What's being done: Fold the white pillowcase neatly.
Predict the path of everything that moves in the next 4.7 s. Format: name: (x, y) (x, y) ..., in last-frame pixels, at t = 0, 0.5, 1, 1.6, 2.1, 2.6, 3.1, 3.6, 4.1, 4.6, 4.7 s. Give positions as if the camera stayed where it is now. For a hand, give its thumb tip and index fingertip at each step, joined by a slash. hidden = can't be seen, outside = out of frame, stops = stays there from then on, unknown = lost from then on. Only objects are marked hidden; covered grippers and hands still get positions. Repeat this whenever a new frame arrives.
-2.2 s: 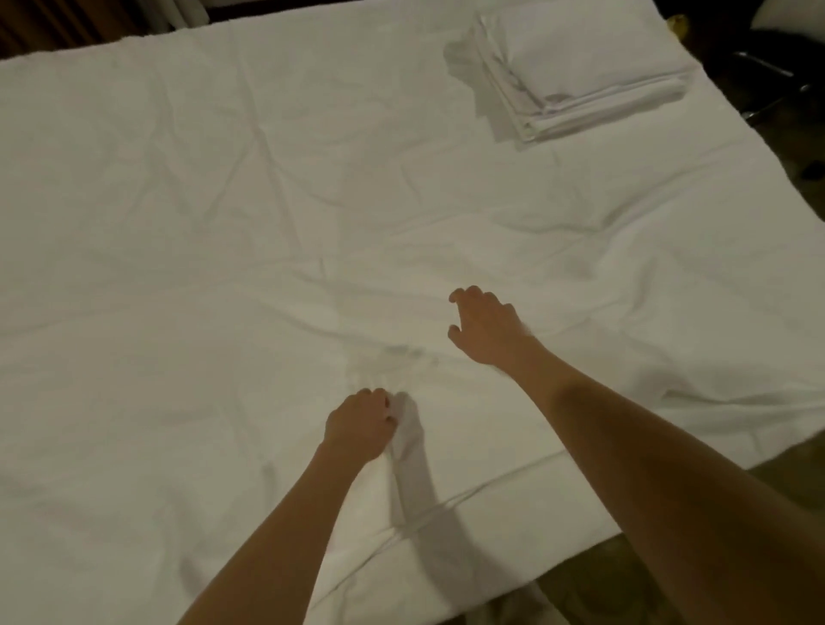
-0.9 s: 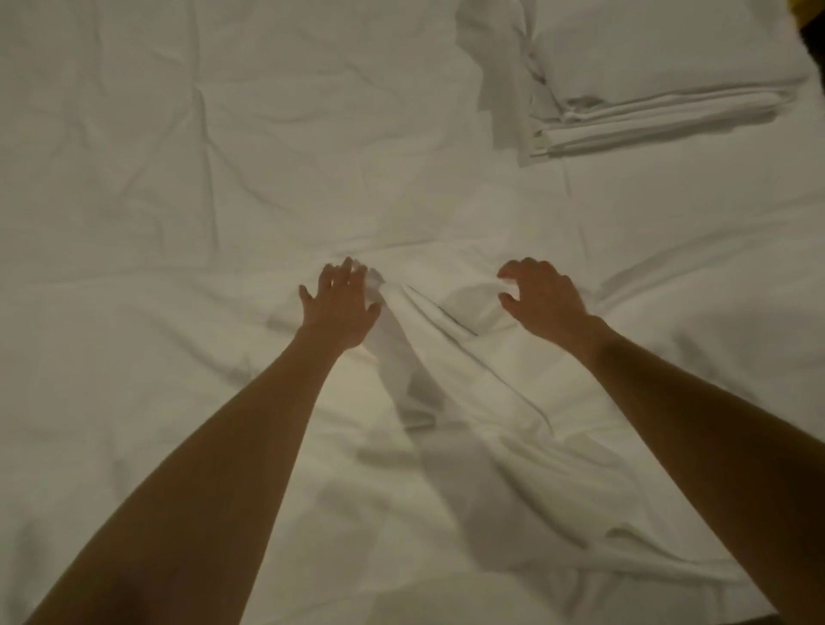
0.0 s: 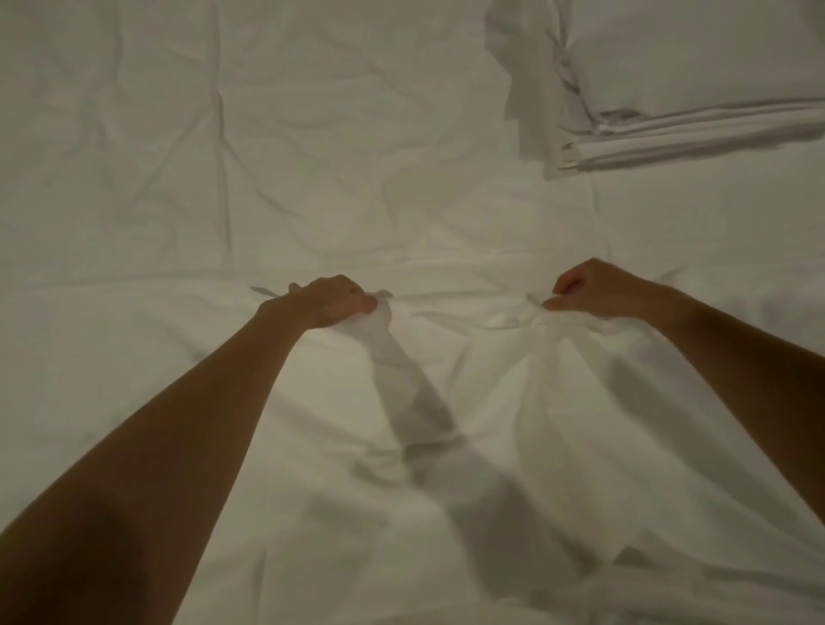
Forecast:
large white cloth (pillowcase): (412, 438) (406, 412) (385, 373) (588, 402) (639, 400) (625, 410) (515, 416) (714, 459) (798, 479) (802, 522) (773, 528)
left hand: (374, 303)/(362, 314) (360, 266)/(359, 257) (515, 375)/(498, 313) (638, 274)/(610, 249) (638, 246)/(617, 245) (644, 257)/(621, 216) (736, 493)/(703, 422) outside outside (742, 615)/(712, 580) (714, 615)/(686, 577)
right hand: (544, 309)/(559, 312) (561, 265)/(578, 250) (622, 285)/(630, 269) (786, 275)/(784, 250) outside outside outside outside outside outside outside

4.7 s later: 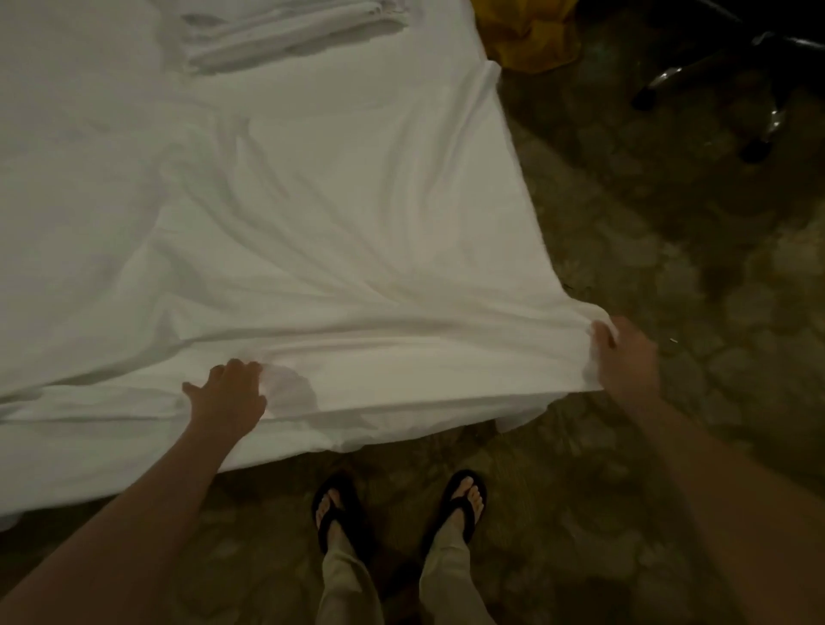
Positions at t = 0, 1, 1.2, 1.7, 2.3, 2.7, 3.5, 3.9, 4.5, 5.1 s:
large white cloth (pillowcase): (206, 271) (27, 296) (8, 310) outside outside outside outside outside outside outside
left hand: (260, 389)/(256, 369) (52, 434)/(62, 433) (51, 460)/(62, 456) outside outside outside outside outside outside outside
right hand: (600, 322)/(606, 331) (216, 410)/(218, 405) (219, 448)/(218, 426) (96, 369)/(96, 361) (75, 337)/(78, 335) outside outside outside outside outside

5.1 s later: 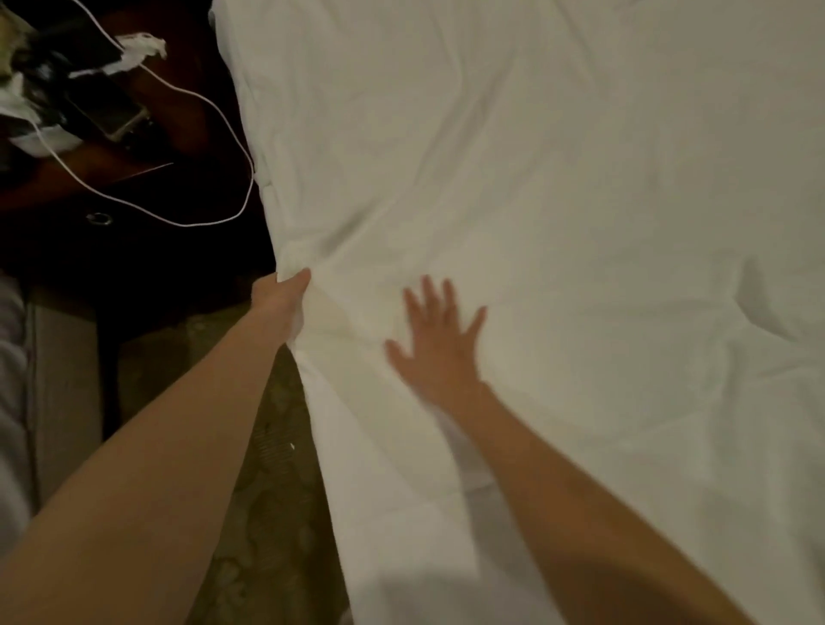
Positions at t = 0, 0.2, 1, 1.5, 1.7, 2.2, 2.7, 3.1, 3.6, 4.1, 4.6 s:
large white cloth (pillowcase): (516, 374) (507, 384) (495, 371) (466, 286) (411, 236) (411, 63) (412, 54) (404, 15) outside (420, 111) (462, 272)
left hand: (311, 266)/(300, 273) (282, 255)/(287, 264) (285, 339)/(289, 339) (276, 221)/(288, 233) (251, 159)/(258, 162) (236, 79)/(241, 89) outside/(246, 21) outside outside (237, 6)/outside (294, 188)/(295, 200)
right hand: (389, 341)/(405, 296) (295, 425)/(306, 360) (333, 479)/(345, 468) (271, 202)/(283, 203) (255, 171)/(275, 176) (242, 52)/(265, 65) (255, 87)/(257, 77) (231, 43)/(231, 45) (232, 52)/(228, 36) (248, 70)/(257, 79) (331, 210)/(339, 222)

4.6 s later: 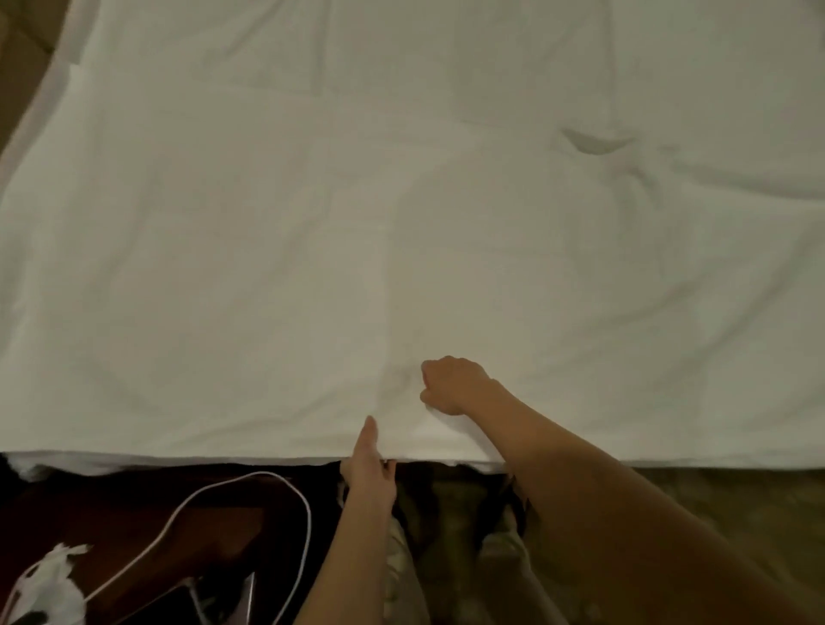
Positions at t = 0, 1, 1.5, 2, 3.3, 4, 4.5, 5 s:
large white cloth (pillowcase): (541, 296) (596, 308) (673, 312) (752, 308) (682, 298) (698, 306) (653, 308) (642, 310)
left hand: (382, 417)/(374, 424) (585, 452)/(577, 453) (680, 440)/(668, 437) (732, 427)/(732, 420) (667, 401)/(676, 403) (665, 425)/(666, 430) (624, 455)/(612, 453) (613, 438)/(594, 432)
right hand: (431, 386)/(433, 384) (630, 418)/(620, 420) (784, 446)/(767, 445) outside (824, 409)/(819, 414) (816, 440)/(805, 440) (785, 434)/(754, 433) (635, 444)/(617, 432)

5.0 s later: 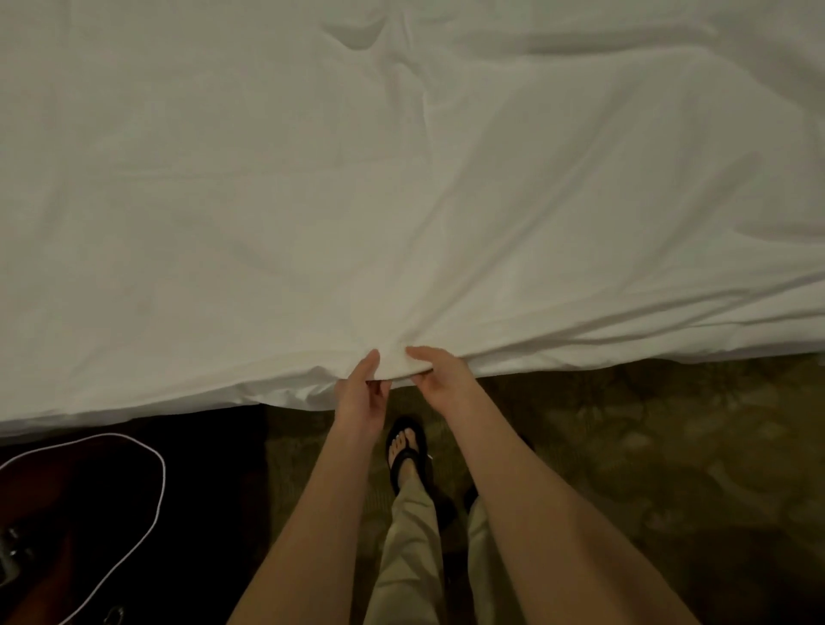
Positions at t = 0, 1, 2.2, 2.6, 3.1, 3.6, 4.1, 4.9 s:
large white cloth (pillowcase): (400, 213) (384, 223) (408, 162) (396, 154) (400, 128) (424, 130) (413, 159) (411, 183)
left hand: (380, 354)/(378, 352) (315, 371)/(321, 376) (371, 63)/(343, 21) (356, 43)/(352, 33) outside/(329, 4) (425, 90)/(422, 67) (402, 173)/(389, 151) (349, 347)/(357, 358)
right hand: (400, 356)/(403, 348) (461, 362)/(467, 364) (454, 79)/(462, 39) (445, 26)/(455, 17) outside (438, 28)/(443, 1) (428, 214)/(427, 180) (518, 306)/(513, 328)

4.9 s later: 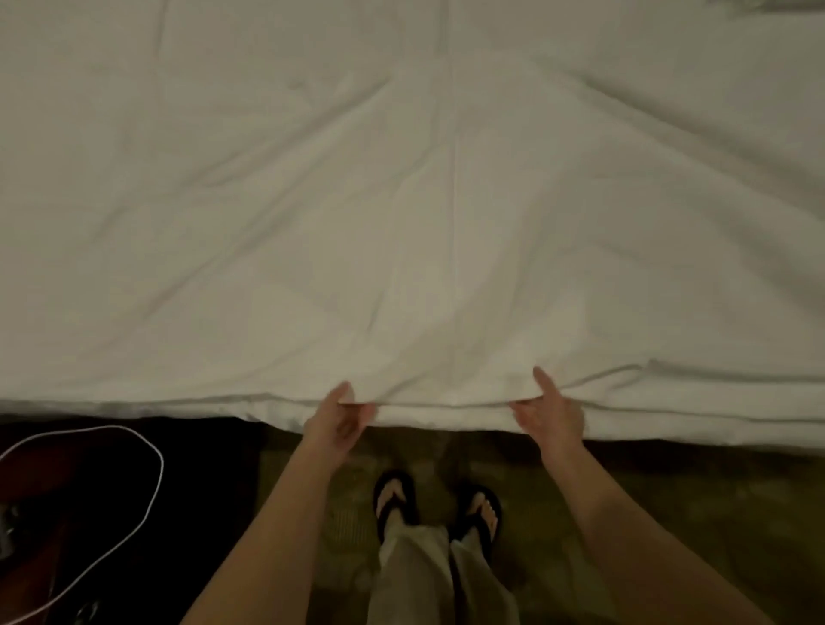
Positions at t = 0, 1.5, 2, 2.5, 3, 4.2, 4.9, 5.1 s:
large white cloth (pillowcase): (438, 238) (395, 237) (406, 256) (387, 266) (292, 263) (203, 255) (135, 255) (108, 263)
left hand: (357, 384)/(363, 395) (302, 387)/(310, 390) (278, 394)/(288, 391) (258, 401)/(268, 403) (75, 371)/(104, 366) outside outside outside
right hand: (525, 369)/(518, 389) (520, 333)/(530, 340) (506, 403)/(504, 408) (501, 430)/(501, 438) (265, 385)/(285, 388) (209, 388)/(227, 397) (67, 388)/(104, 391) (50, 394)/(79, 391)

